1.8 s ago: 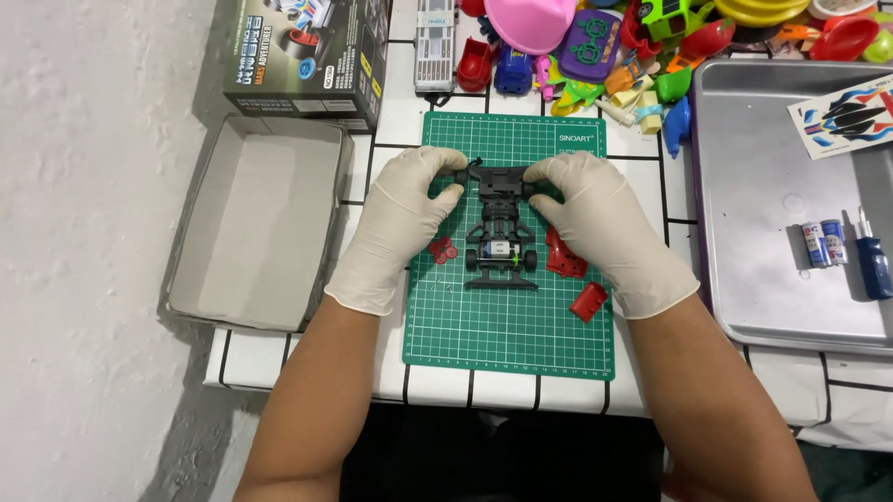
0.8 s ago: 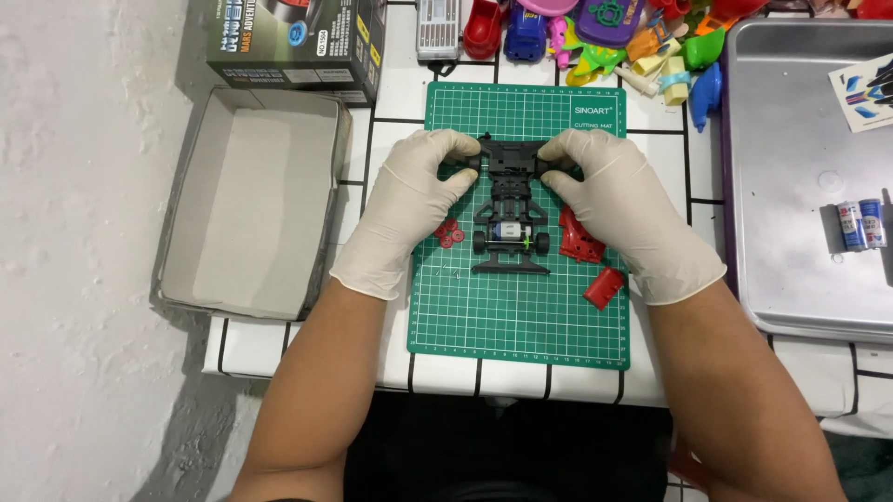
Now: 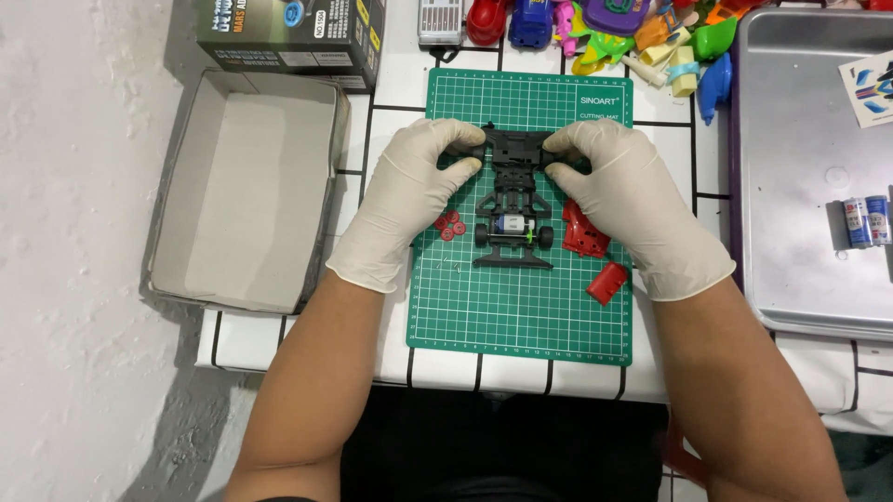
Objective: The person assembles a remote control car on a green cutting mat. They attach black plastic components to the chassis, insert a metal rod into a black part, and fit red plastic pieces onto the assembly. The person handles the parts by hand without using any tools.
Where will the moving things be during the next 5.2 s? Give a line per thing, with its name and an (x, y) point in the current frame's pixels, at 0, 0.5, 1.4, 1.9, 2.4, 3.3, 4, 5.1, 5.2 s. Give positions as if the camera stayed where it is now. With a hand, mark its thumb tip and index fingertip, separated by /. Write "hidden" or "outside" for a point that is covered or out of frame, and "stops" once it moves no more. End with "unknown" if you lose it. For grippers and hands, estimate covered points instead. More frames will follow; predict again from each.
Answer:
left hand: (478, 163)/(484, 142) (480, 162)/(485, 142) (482, 164)/(485, 146) (483, 167)/(487, 146) (484, 167)/(488, 146) (515, 211)/(497, 116) (515, 218)/(504, 106) (537, 245)/(529, 101) (538, 244)/(529, 100)
right hand: (557, 167)/(548, 145) (557, 164)/(547, 143) (553, 167)/(546, 144) (552, 167)/(545, 145) (552, 166)/(545, 145) (552, 163)/(543, 141) (547, 177)/(541, 144) (559, 154)/(550, 131) (566, 149)/(544, 116)

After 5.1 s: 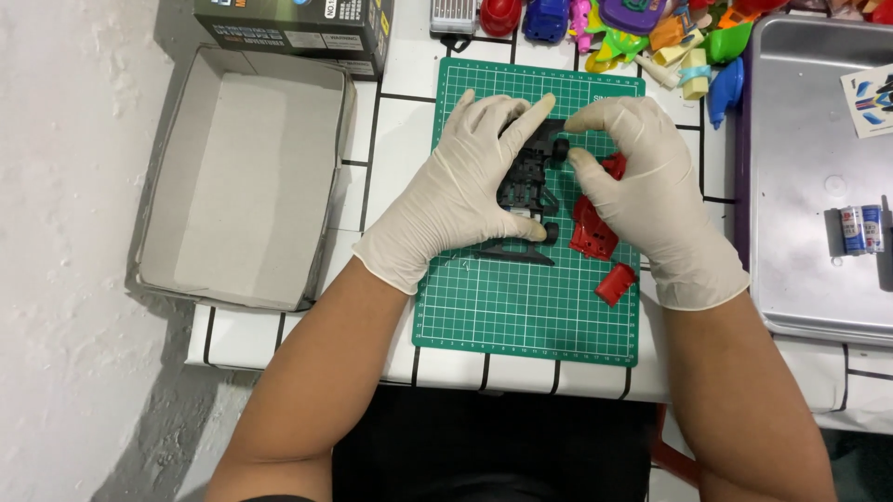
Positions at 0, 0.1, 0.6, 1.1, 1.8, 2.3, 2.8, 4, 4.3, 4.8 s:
small black plastic clip: (503, 122) (503, 122) (503, 122) (503, 122) (503, 122) (500, 124) (502, 127) (486, 112) (486, 115) (486, 119)
left hand: (549, 244)/(550, 97) (550, 243)/(551, 96) (552, 244)/(551, 96) (557, 247)/(556, 101) (467, 121)/(500, 87) (480, 135)/(510, 106) (495, 128)/(507, 120) (481, 113)/(482, 115) (479, 116)/(484, 119) (483, 120)/(484, 123)
right hand: (578, 152)/(572, 129) (587, 148)/(566, 113) (591, 141)/(566, 121) (567, 153)/(553, 130) (536, 162)/(537, 142) (533, 163)/(541, 141) (538, 162)/(538, 144) (541, 161)/(543, 143) (539, 164)/(540, 144) (540, 160)/(539, 135)

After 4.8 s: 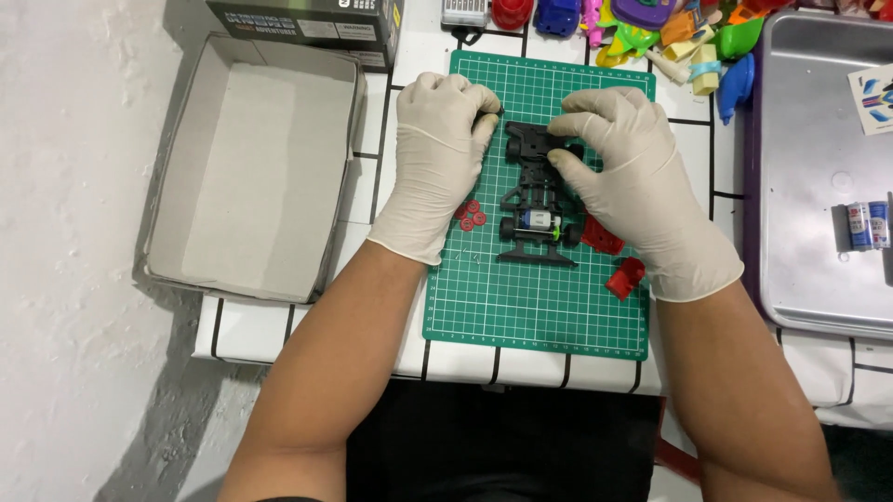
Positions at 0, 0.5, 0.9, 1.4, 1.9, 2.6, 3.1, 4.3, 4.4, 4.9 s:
small red roller ring: (473, 206) (473, 206) (471, 208) (581, 119) (605, 116) (582, 130) stops
left hand: (494, 112)/(495, 116) (476, 78)/(482, 77) (488, 70)/(491, 73) (521, 96)/(523, 92) (550, 177)/(550, 125) (548, 175)/(548, 134) (548, 175)/(548, 135) (496, 80)/(489, 40) (485, 67)/(476, 27) (458, 63)/(456, 24)
right hand: (553, 153)/(552, 128) (474, 203)/(475, 195) (472, 207)/(468, 199) (582, 119)/(585, 113) (606, 124)/(600, 103) (584, 133)/(578, 119) (589, 138)/(585, 127) (602, 117)/(609, 62) (553, 153)/(547, 132) (475, 228)/(485, 216)

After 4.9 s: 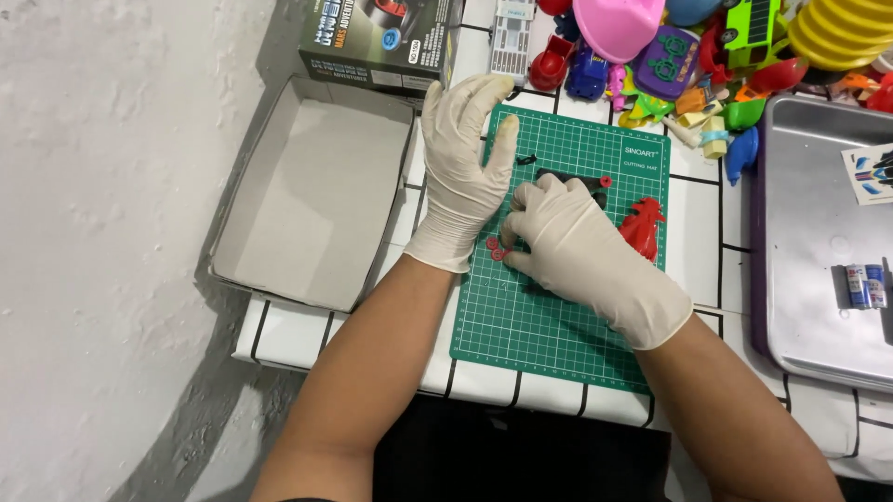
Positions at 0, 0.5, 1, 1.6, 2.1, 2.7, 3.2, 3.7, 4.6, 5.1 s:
small red roller ring: (508, 254) (570, 142) (550, 152) (543, 167) (541, 170) stops
left hand: (509, 116)/(510, 85) (540, 129)/(538, 127) (546, 148)/(541, 155) (525, 132)/(530, 125) (523, 131)/(529, 128) (524, 132)/(529, 130) (543, 177)/(525, 116) (551, 189)/(533, 121) (548, 193)/(530, 166) (549, 194)/(528, 170)
right hand: (504, 258)/(514, 247) (568, 145)/(568, 128) (554, 160)/(549, 139) (546, 170)/(540, 157) (546, 173)/(539, 159) (545, 176)/(532, 163) (553, 173)/(535, 155) (581, 173)/(553, 154) (548, 172)/(537, 162) (545, 171)/(531, 163)

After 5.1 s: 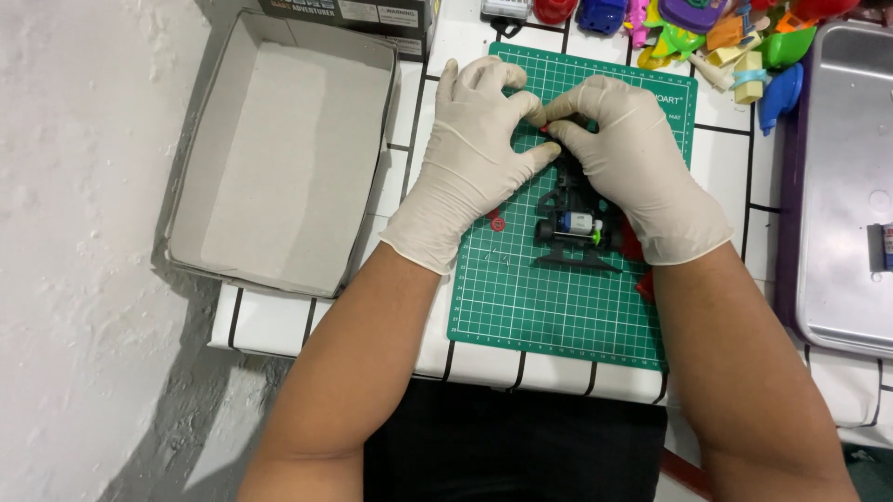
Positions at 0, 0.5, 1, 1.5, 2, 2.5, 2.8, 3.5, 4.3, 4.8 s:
small red roller ring: (544, 127) (547, 124) (560, 117) (565, 114) (569, 113) (567, 114) (566, 114) (549, 122) stops
left hand: (556, 152)/(531, 124) (558, 152)/(525, 127) (550, 112)/(544, 118) (556, 109)/(554, 110) (562, 114)/(557, 120) (560, 115)/(555, 120) (560, 116)/(555, 122) (560, 131)/(553, 126) (532, 88)/(526, 104) (513, 53)/(518, 66)
right hand: (552, 125)/(536, 116) (557, 128)/(540, 115) (567, 119)/(555, 104) (574, 113)/(559, 99) (577, 109)/(564, 98) (584, 111)/(563, 98) (578, 110)/(562, 100) (589, 151)/(579, 107) (589, 165)/(572, 116) (594, 163)/(567, 113)

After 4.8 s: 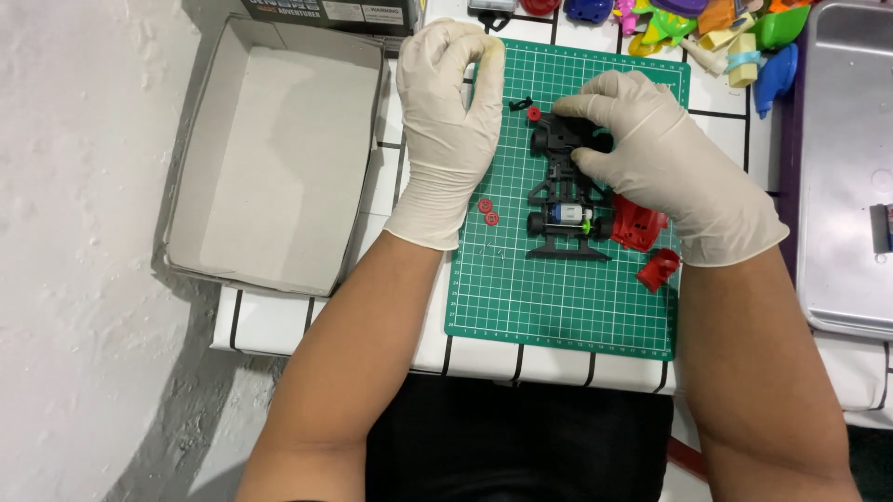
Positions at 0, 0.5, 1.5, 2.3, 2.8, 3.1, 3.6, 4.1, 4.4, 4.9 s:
tiny metal screw: (501, 252) (502, 249) (504, 243) (616, 120) (604, 113) (612, 124) (616, 145) (639, 118) (623, 109) (615, 115)
left hand: (493, 45)/(499, 58) (499, 55)/(503, 29) (507, 54)/(514, 52) (610, 119)/(615, 111) (600, 102)/(601, 101) (603, 115)/(607, 118) (614, 134)/(616, 133) (600, 135)/(605, 79) (605, 163)/(596, 106) (603, 155)/(590, 119)
right hand: (584, 153)/(555, 104) (507, 259)/(507, 249) (506, 238)/(510, 244) (623, 123)/(612, 126) (628, 149)/(613, 113) (627, 133)/(639, 115) (615, 138)/(630, 140) (645, 109)/(652, 112) (636, 109)/(626, 110) (626, 115)/(613, 112)

